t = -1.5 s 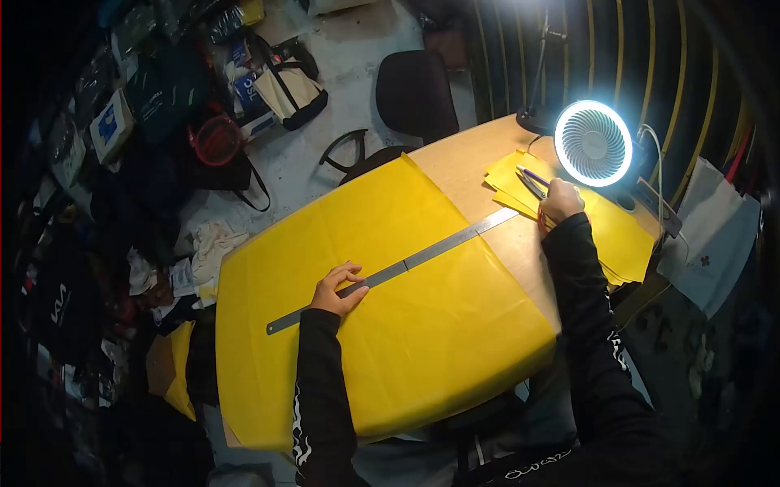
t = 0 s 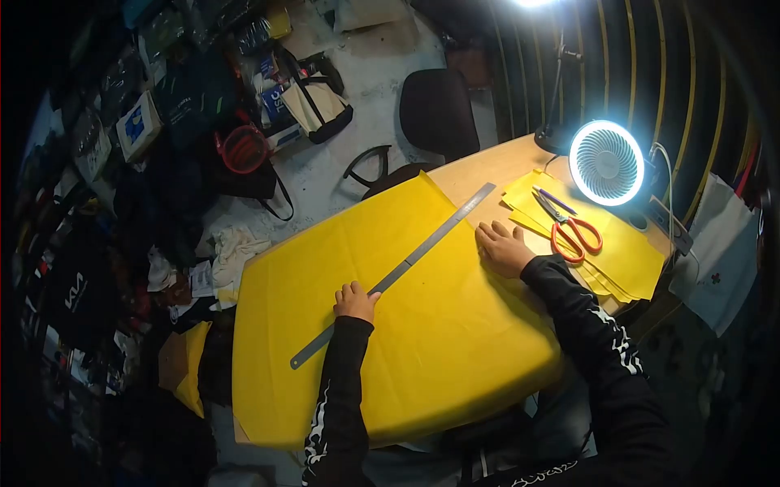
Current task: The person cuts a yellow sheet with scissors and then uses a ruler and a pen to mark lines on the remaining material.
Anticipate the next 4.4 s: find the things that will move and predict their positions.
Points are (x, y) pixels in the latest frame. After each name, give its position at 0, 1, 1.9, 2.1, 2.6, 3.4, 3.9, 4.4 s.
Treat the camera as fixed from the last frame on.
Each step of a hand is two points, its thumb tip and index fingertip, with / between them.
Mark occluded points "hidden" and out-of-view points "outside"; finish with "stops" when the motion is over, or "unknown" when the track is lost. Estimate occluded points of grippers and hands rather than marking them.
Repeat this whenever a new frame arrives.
long steel ruler: (396, 274) (394, 285) (395, 288) (397, 296) (406, 314) (402, 301) stops
left hand: (377, 295)/(356, 290) (405, 299)/(388, 295) (415, 301)/(397, 277) (420, 311)/(401, 285) (431, 335)/(411, 308) (414, 318)/(381, 287) (412, 303)/(380, 275) unknown
right hand: (483, 253)/(481, 232) (469, 260)/(469, 233) unknown

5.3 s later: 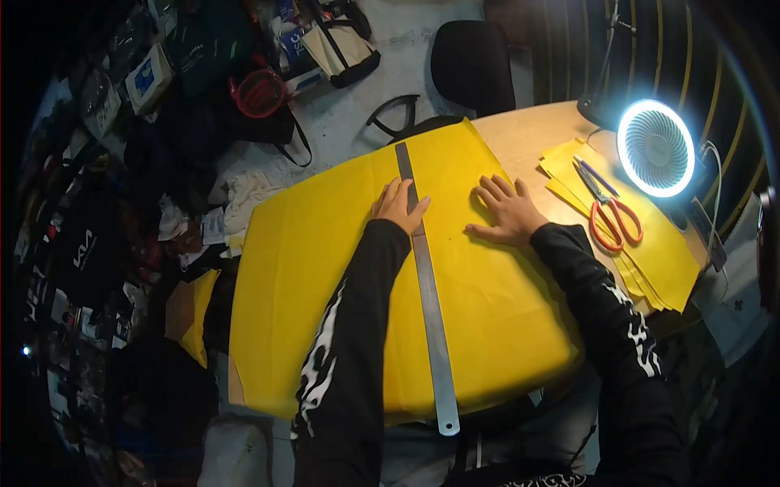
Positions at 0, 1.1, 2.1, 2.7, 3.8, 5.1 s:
left hand: (426, 202)/(408, 182) (413, 165)/(402, 153) (419, 251)/(412, 198) (428, 269)/(429, 212) unknown

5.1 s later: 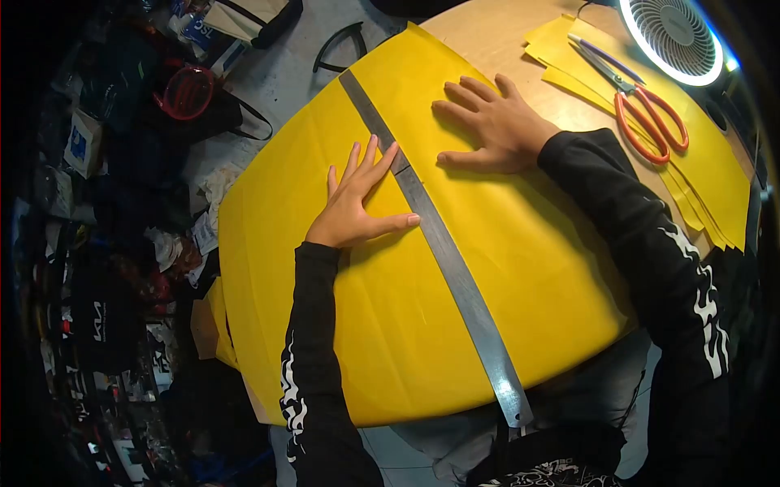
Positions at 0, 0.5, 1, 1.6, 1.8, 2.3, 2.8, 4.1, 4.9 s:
purple pen with white cap: (608, 60) (608, 60) (608, 60) (608, 60) (608, 60) (608, 60) (608, 60) (596, 51) (374, 34)
right hand: (446, 160)/(446, 102) (446, 160)/(445, 101) (446, 160)/(445, 101) (447, 160)/(445, 102) (446, 160)/(445, 101) (447, 161)/(446, 102) (447, 160)/(444, 101) (607, 56)/(610, 52) (361, 34)/(363, 38)

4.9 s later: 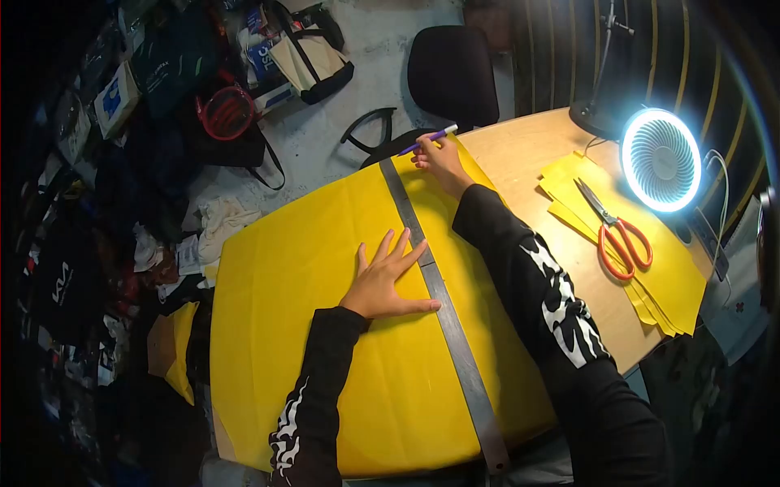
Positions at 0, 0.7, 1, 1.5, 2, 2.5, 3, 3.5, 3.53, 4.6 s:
purple pen with white cap: (428, 140) (414, 148) (411, 151) (408, 155) (409, 156) (424, 179) (474, 260) (534, 380) (537, 384) (558, 418)
right hand: (419, 137)/(417, 140) (405, 146)/(403, 148) (400, 152)/(400, 151) (399, 155)/(398, 152) (401, 157)/(398, 155) (415, 182)/(412, 178) (470, 271)/(458, 263) (534, 400)/(518, 385) (536, 403)/(519, 390) (559, 436)/(539, 432)

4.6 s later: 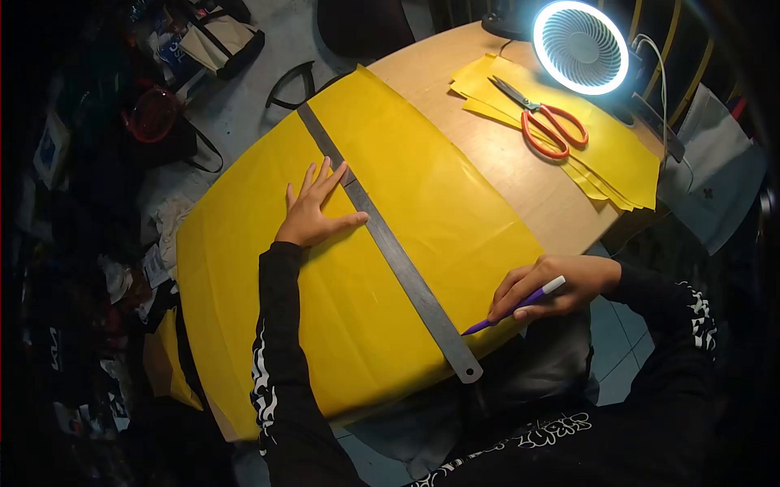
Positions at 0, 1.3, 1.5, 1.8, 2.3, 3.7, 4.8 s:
purple pen with white cap: (516, 306) (451, 245) (420, 216) (371, 159) (331, 104) (323, 80) (353, 113)
right hand: (519, 323)/(495, 322) (450, 253)/(446, 272) (416, 218)/(421, 239) (363, 157)/(378, 177) (324, 99)/(333, 114) (314, 75)/(320, 92) (347, 119)/(337, 118)

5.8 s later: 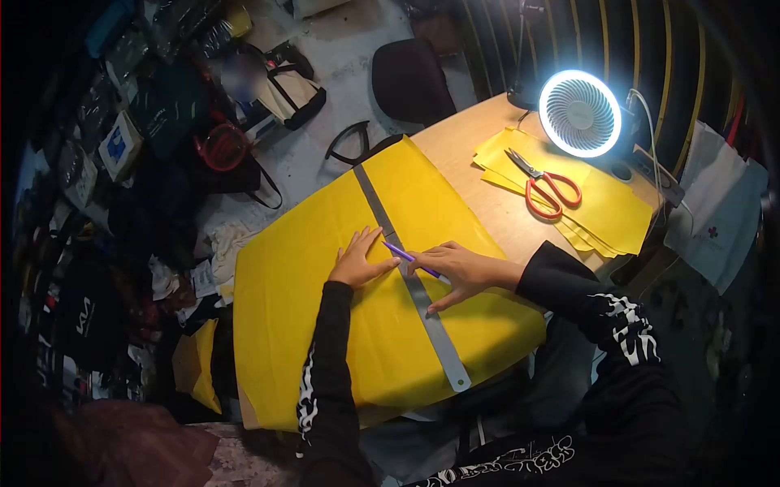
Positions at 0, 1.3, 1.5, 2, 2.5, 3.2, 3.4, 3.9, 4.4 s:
large yellow sheet: (373, 287) (381, 301) stops
purple pen with white cap: (413, 259) (417, 262) (426, 267) (484, 297) (494, 316) (495, 330) (496, 332) (502, 340) (501, 337)
left hand: (395, 264)/(377, 230) (453, 437)/(455, 397) (445, 438)/(452, 395) (441, 442)/(451, 396) (440, 444)/(442, 397) (440, 443)/(445, 393) stops
right hand: (433, 312)/(413, 275) (435, 314)/(414, 276) (440, 320)/(415, 273) (476, 309)/(464, 309) (479, 333)/(479, 329) (479, 346)/(484, 339) (481, 350)/(484, 342) (489, 362)/(488, 354) (489, 356)/(488, 349)

